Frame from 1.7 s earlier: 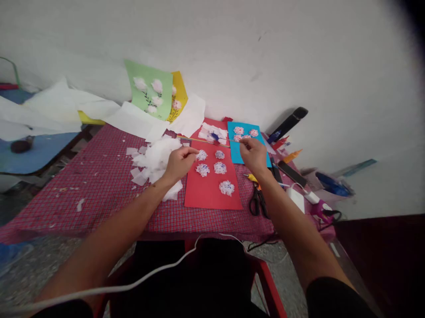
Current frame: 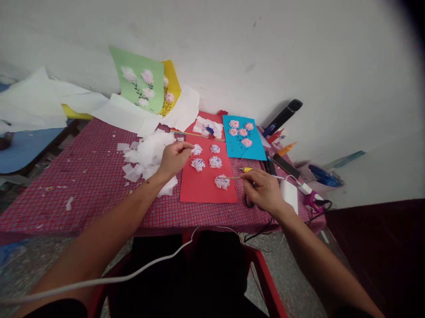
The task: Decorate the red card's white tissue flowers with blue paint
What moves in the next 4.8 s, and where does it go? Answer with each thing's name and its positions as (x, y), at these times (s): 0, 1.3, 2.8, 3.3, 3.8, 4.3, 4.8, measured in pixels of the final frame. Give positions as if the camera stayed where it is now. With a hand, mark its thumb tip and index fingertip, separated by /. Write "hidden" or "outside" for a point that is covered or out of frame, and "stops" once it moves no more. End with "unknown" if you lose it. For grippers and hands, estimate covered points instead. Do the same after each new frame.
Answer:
thin wooden paint stick: (236, 178) (238, 185) (248, 187) (247, 187) (249, 160) (241, 148) (228, 140)
right hand: (245, 180)/(240, 181) (249, 190)/(241, 188) (262, 194)/(256, 192) (261, 193)/(256, 192) (263, 165)/(260, 165) (248, 154)/(251, 155) (232, 144)/(234, 143)

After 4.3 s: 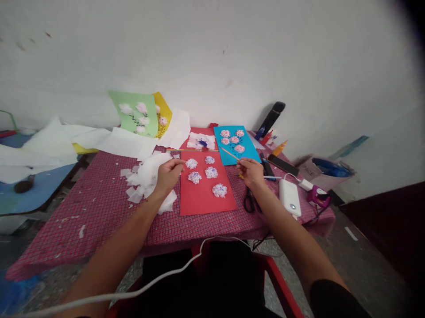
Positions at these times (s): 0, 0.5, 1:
thin wooden paint stick: (232, 155) (220, 150) (222, 151)
right hand: (239, 160)/(243, 161) (225, 153)/(226, 152) (227, 152)/(230, 155)

